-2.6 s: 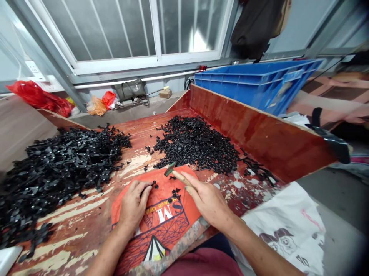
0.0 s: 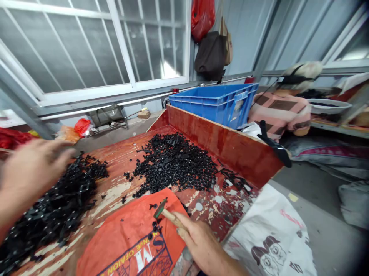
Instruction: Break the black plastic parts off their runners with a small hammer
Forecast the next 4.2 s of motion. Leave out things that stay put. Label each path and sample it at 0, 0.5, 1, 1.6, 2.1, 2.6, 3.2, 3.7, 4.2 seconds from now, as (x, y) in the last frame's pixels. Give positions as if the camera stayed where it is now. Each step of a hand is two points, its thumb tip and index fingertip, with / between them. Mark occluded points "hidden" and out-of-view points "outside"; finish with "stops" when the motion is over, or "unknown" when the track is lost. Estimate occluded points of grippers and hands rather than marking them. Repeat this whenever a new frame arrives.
small wooden-handled hammer: (173, 219) (169, 224) (174, 220) (172, 220) (142, 231) (146, 206) (149, 225) (153, 236) (154, 241)
black plastic runner: hidden hidden (163, 165) (126, 245) outside outside outside outside outside
right hand: (183, 231)/(170, 213) (177, 238)/(170, 223) (185, 233)/(172, 221) (177, 230)/(177, 235) (148, 229)/(147, 233) (152, 208)/(150, 208) (151, 229)/(152, 230) (159, 240)/(156, 245) (159, 250)/(160, 258)

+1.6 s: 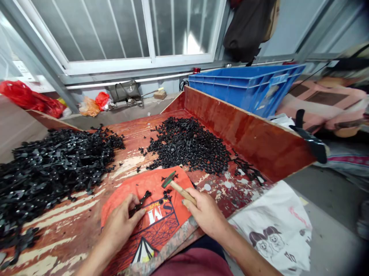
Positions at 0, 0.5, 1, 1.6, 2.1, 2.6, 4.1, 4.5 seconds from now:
small wooden-handled hammer: (182, 192) (154, 196) (158, 177) (160, 192) (164, 201) (166, 204) (186, 195) (186, 196)
black plastic runner: (140, 203) (113, 220) (111, 237) (126, 244) (112, 243) (125, 221) (136, 204) (141, 197)
left hand: (145, 209)/(139, 209) (118, 218)/(117, 208) (109, 224)/(114, 219) (122, 241)/(123, 230) (115, 229)/(115, 234) (132, 213)/(128, 224) (138, 195)/(134, 208) (145, 191)/(137, 204)
right hand: (186, 200)/(185, 204) (159, 195)/(158, 198) (164, 180)/(161, 179) (162, 195)/(162, 197) (169, 205)/(166, 208) (169, 212)/(170, 217) (190, 203)/(183, 197) (191, 204)/(184, 197)

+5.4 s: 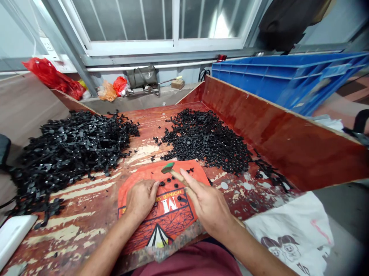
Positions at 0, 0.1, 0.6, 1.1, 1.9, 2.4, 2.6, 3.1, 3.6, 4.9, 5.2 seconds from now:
small wooden-handled hammer: (181, 178) (175, 186) (204, 182) (202, 185) (183, 177) (191, 177) (202, 173) (202, 179) (198, 175) (185, 173) (201, 168)
black plastic runner: (159, 185) (158, 185) (161, 177) (164, 177) (162, 179) (162, 184) (155, 169) (165, 166) (167, 169) stops
left hand: (157, 183)/(156, 192) (157, 182)/(157, 191) (169, 177)/(162, 180) (170, 176)/(164, 178) (168, 175)/(164, 178) (163, 190)/(169, 180) (165, 171)/(160, 166) (177, 162)/(167, 161) (174, 163)/(169, 163) (166, 159)/(167, 162) (165, 175)/(171, 173)
right hand: (185, 191)/(178, 173) (184, 194)/(175, 178) (208, 188)/(200, 172) (207, 192)/(198, 176) (190, 189)/(182, 172) (197, 184)/(187, 169) (206, 180)/(197, 165) (207, 186)/(197, 170) (204, 182)/(195, 167) (192, 179)/(186, 165) (203, 175)/(196, 159)

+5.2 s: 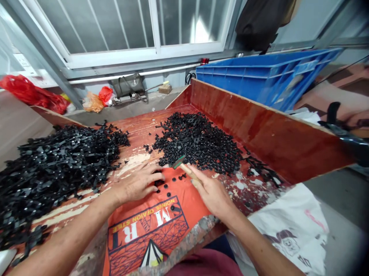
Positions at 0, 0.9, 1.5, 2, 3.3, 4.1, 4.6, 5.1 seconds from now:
small wooden-handled hammer: (191, 174) (188, 193) (188, 193) (189, 193) (178, 188) (190, 186) (190, 202) (184, 203)
black plastic runner: (159, 180) (158, 183) (157, 183) (158, 185) (159, 183) (148, 176) hidden hidden
left hand: (155, 185)/(162, 182) (162, 180)/(161, 188) (162, 182)/(161, 189) (163, 182)/(162, 188) (160, 179)/(162, 188) (146, 171)/(145, 173) (171, 140)/(170, 141) (208, 145)/(211, 145)
right hand: (194, 180)/(185, 165) (197, 200)/(188, 186) (196, 200)/(188, 187) (197, 200)/(189, 187) (187, 193)/(179, 177) (198, 197)/(186, 178) (200, 213)/(191, 200) (190, 214)/(190, 205)

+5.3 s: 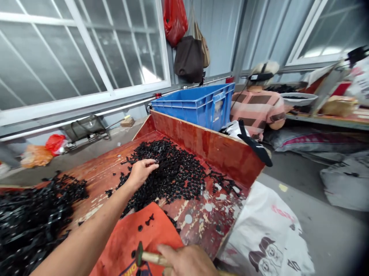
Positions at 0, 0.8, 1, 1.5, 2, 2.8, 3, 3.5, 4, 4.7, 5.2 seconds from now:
small wooden-handled hammer: (156, 259) (141, 241) (143, 235) (135, 240) (143, 231) (168, 255) (169, 256) (154, 255) (149, 245) (156, 253) (154, 258)
black plastic runner: hidden (122, 272) (132, 271) (120, 271) (121, 250) outside (121, 267) (125, 261) (125, 263) outside outside
left hand: (157, 166)/(158, 166) (131, 234)/(130, 225) (129, 252)/(131, 232) (112, 274)/(108, 238) outside/(143, 267) (109, 273)/outside (122, 258)/outside (125, 257)/outside (124, 256)/outside outside outside
right hand: (169, 270)/(162, 258) (139, 257)/(136, 258) (139, 256)/(137, 258) (135, 261)/(129, 258) (136, 252)/(137, 253) (172, 273)/(170, 273) (177, 270)/(168, 260) (167, 266)/(150, 244) (157, 263)/(140, 239) (166, 264)/(151, 242) (166, 268)/(152, 247)

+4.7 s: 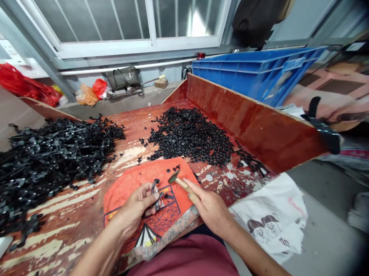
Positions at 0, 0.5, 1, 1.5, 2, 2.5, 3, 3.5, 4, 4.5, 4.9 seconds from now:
small wooden-handled hammer: (185, 186) (183, 189) (192, 192) (188, 193) (188, 194) (186, 192) (181, 199) (187, 193) (189, 191) (189, 188) (180, 172)
black plastic runner: (157, 195) (160, 196) (159, 196) (160, 196) (160, 196) (159, 197) (159, 198) (162, 195) (161, 169) (162, 172) (160, 172)
left hand: (164, 193)/(157, 195) (168, 193)/(160, 194) (166, 193)/(158, 193) (166, 193)/(158, 194) (167, 194)/(159, 195) (167, 193)/(159, 194) (166, 192)/(158, 192) (163, 199)/(162, 195) (168, 164)/(162, 165) (169, 166)/(162, 166) (167, 166)/(163, 168)
right hand: (193, 195)/(182, 179) (192, 197)/(182, 182) (202, 198)/(189, 182) (199, 201)/(186, 185) (198, 201)/(186, 187) (194, 204)/(182, 185) (191, 205)/(181, 188) (196, 200)/(183, 185) (198, 199)/(187, 183) (198, 193)/(187, 177) (190, 178)/(181, 162)

